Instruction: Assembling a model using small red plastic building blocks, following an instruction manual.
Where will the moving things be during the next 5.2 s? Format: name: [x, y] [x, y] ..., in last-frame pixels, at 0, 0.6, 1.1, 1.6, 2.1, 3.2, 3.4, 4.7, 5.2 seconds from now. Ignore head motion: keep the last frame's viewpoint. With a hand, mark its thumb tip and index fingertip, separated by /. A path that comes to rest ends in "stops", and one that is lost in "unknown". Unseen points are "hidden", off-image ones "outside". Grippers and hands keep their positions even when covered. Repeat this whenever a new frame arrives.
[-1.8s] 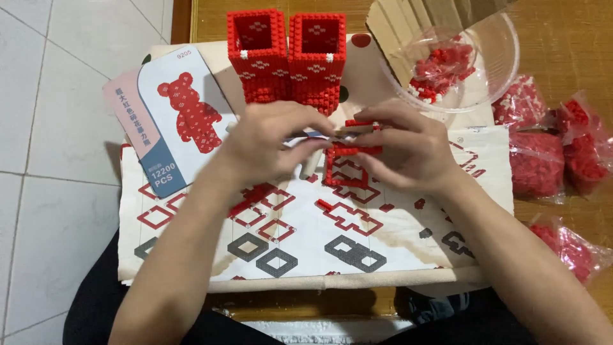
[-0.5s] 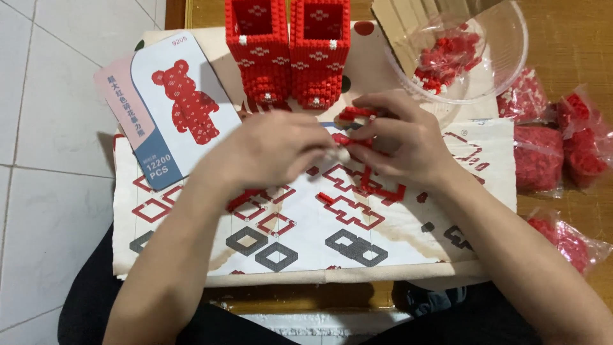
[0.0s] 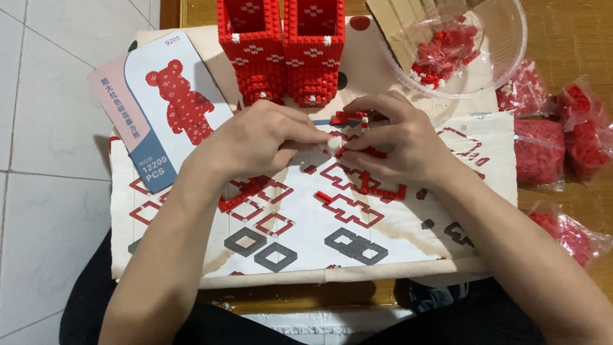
white stick tool: [333, 145] [332, 143] [333, 126] [340, 131] [339, 132] [332, 130] [332, 129] [331, 129] [315, 125]
left hand: [312, 142]/[331, 142] [303, 135]/[327, 138] [313, 126]/[343, 114] [316, 128]/[351, 122] [315, 129]/[353, 117] [307, 128]/[346, 110] [303, 128]/[344, 111] [306, 126]/[345, 108] [295, 129]/[329, 113]
right hand: [344, 152]/[349, 150] [344, 155]/[349, 149] [346, 147]/[348, 132] [349, 148]/[350, 145] [346, 149]/[349, 146] [341, 149]/[342, 145] [344, 148]/[343, 144] [342, 149]/[344, 144] [346, 157]/[342, 114]

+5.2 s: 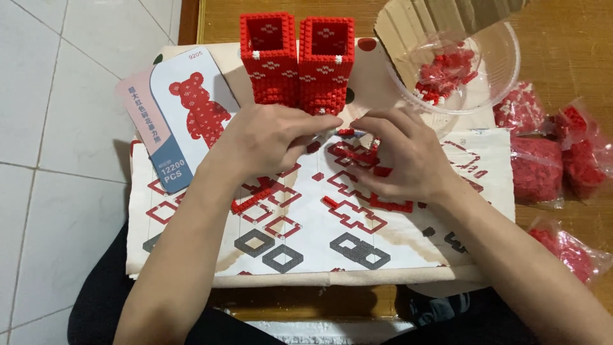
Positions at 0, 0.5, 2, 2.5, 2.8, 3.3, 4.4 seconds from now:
red block frame with white accents: [370, 153] [409, 137] [364, 141] [367, 143] [367, 141] [363, 141] [391, 147]
white stick tool: [326, 134] [266, 121] stops
left hand: [307, 137]/[339, 123] [346, 166]/[366, 128] [353, 153]/[370, 107] [354, 149]/[368, 109] [352, 145]/[368, 111] [348, 146]/[367, 114] [364, 193]/[362, 182]
right hand: [353, 165]/[351, 125] [410, 164]/[473, 119] [364, 158]/[398, 130] [369, 168]/[394, 127] [365, 159]/[392, 136] [368, 159]/[381, 126] [419, 157]/[403, 136]

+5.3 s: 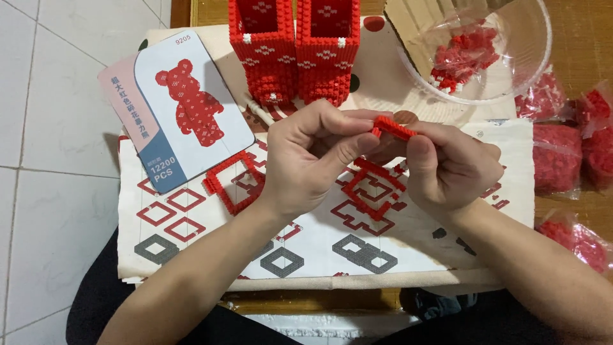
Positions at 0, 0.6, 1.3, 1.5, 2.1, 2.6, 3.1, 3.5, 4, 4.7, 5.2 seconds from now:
red block frame with white accents: [393, 132] [389, 134] [342, 109] [344, 111] [346, 117] [365, 132] [372, 149] [370, 155] stops
left hand: [371, 140]/[367, 130] [372, 139]/[369, 116] [322, 98]/[336, 79] [321, 97]/[337, 83] [329, 107]/[344, 86] [350, 124]/[364, 103] [357, 158]/[362, 119] [357, 164]/[363, 131] [358, 162]/[366, 132] [359, 155]/[362, 131] [357, 157]/[363, 133]
right hand: [423, 136]/[407, 129] [408, 147]/[397, 131] [353, 116]/[348, 113] [347, 118]/[345, 107] [359, 124]/[352, 120] [373, 134]/[365, 112] [398, 155]/[397, 129] [392, 160]/[395, 133] [389, 162]/[395, 138] [380, 155]/[388, 130] [381, 154]/[385, 131]

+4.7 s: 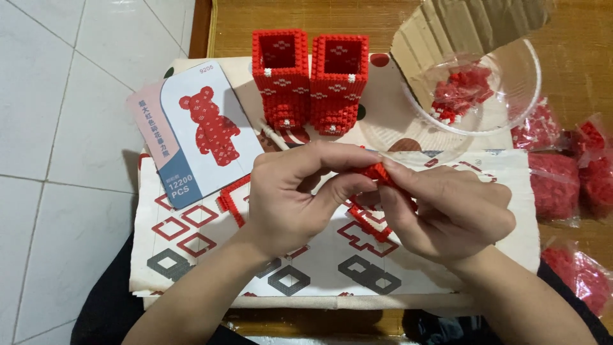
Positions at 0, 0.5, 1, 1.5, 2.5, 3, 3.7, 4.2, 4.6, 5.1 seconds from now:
left hand: [370, 181]/[372, 160] [367, 182]/[373, 161] [367, 185]/[374, 162] [368, 185]/[372, 164] [367, 186]/[370, 162] [369, 188]/[366, 158] [371, 192]/[362, 179] [369, 189]/[358, 183] stops
right hand: [387, 181]/[394, 159] [388, 180]/[392, 160] [388, 180]/[394, 162] [384, 186]/[391, 166] [384, 181]/[391, 163] [394, 180]/[391, 156] [396, 181]/[403, 168] [392, 180]/[399, 167] [389, 181]/[397, 168] [387, 179]/[394, 167]

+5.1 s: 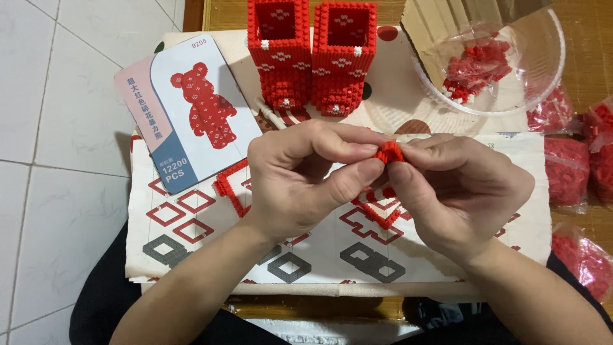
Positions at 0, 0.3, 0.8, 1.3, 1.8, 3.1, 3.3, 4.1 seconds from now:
red block frame with white accents: [388, 159] [388, 159] [395, 163] [398, 169] [397, 163] [401, 163] [396, 148] [395, 152]
left hand: [374, 171]/[362, 164] [375, 171]/[364, 159] [373, 170]/[360, 155] [387, 173]/[377, 154] [395, 186]/[382, 159] [387, 177]/[384, 147] [382, 156]/[377, 135] [381, 164]/[375, 150]
right hand: [396, 163]/[405, 150] [396, 163]/[406, 150] [415, 158]/[405, 146] [420, 157]/[409, 153] [412, 151]/[401, 144] [422, 141]/[408, 129] [408, 138]/[411, 113] [402, 151]/[413, 135]

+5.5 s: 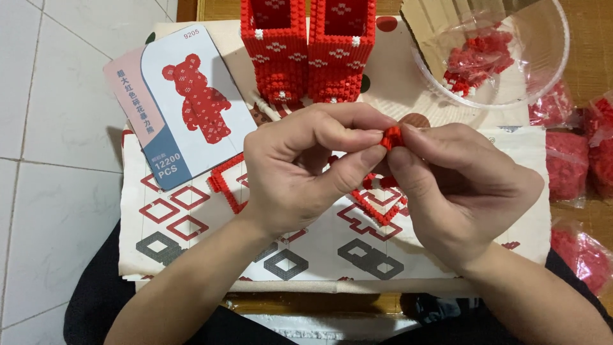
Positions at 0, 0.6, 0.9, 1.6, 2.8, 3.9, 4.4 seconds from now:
red block frame with white accents: [389, 151] [389, 160] [389, 160] [379, 154] [395, 165] [397, 159] [396, 158]
left hand: [374, 156]/[372, 147] [376, 164]/[371, 157] [375, 163]/[370, 156] [375, 153]/[368, 150] [352, 199]/[404, 236] [390, 205]/[401, 221] [385, 205]/[401, 219]
right hand: [399, 151]/[411, 133] [404, 159]/[416, 144] [403, 159]/[415, 143] [394, 153]/[408, 141] [440, 217]/[443, 183] [451, 234]/[433, 167] [428, 217]/[432, 186]

